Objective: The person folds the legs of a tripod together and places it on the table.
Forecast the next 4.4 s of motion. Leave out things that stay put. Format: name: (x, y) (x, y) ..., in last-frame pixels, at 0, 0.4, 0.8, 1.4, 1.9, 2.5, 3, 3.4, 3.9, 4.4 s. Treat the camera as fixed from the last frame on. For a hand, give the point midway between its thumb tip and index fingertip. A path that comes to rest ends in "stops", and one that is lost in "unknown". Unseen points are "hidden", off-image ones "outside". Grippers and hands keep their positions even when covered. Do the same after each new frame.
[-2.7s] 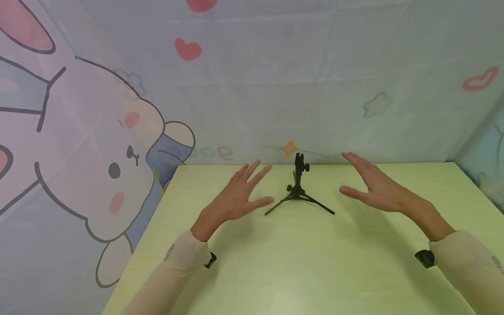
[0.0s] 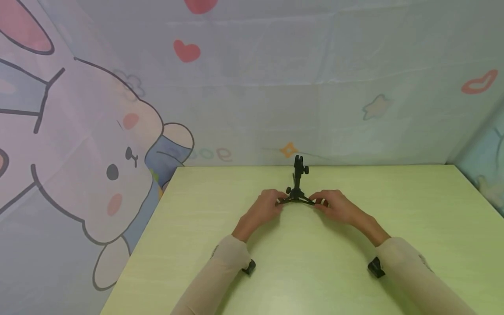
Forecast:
left hand: (281, 198) (280, 199) (280, 200) (285, 198) (288, 197) (293, 184) (292, 177) (292, 172) (295, 165) (296, 165)

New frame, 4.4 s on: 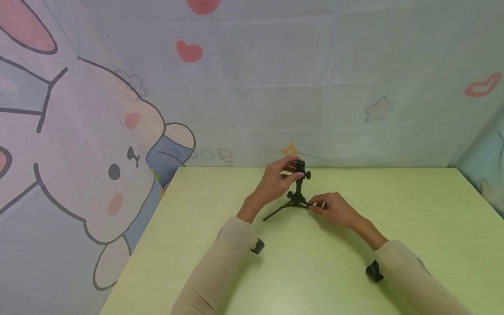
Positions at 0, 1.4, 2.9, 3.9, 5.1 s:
right hand: (303, 205) (302, 203) (302, 199) (303, 195) (304, 192)

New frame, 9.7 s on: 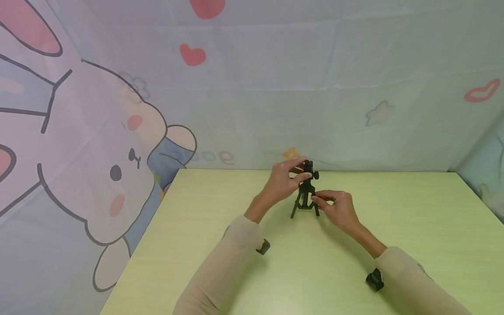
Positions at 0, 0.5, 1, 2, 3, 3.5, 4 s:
right hand: (307, 195) (308, 195) (308, 196) (310, 197) (317, 200) (320, 202) (320, 203)

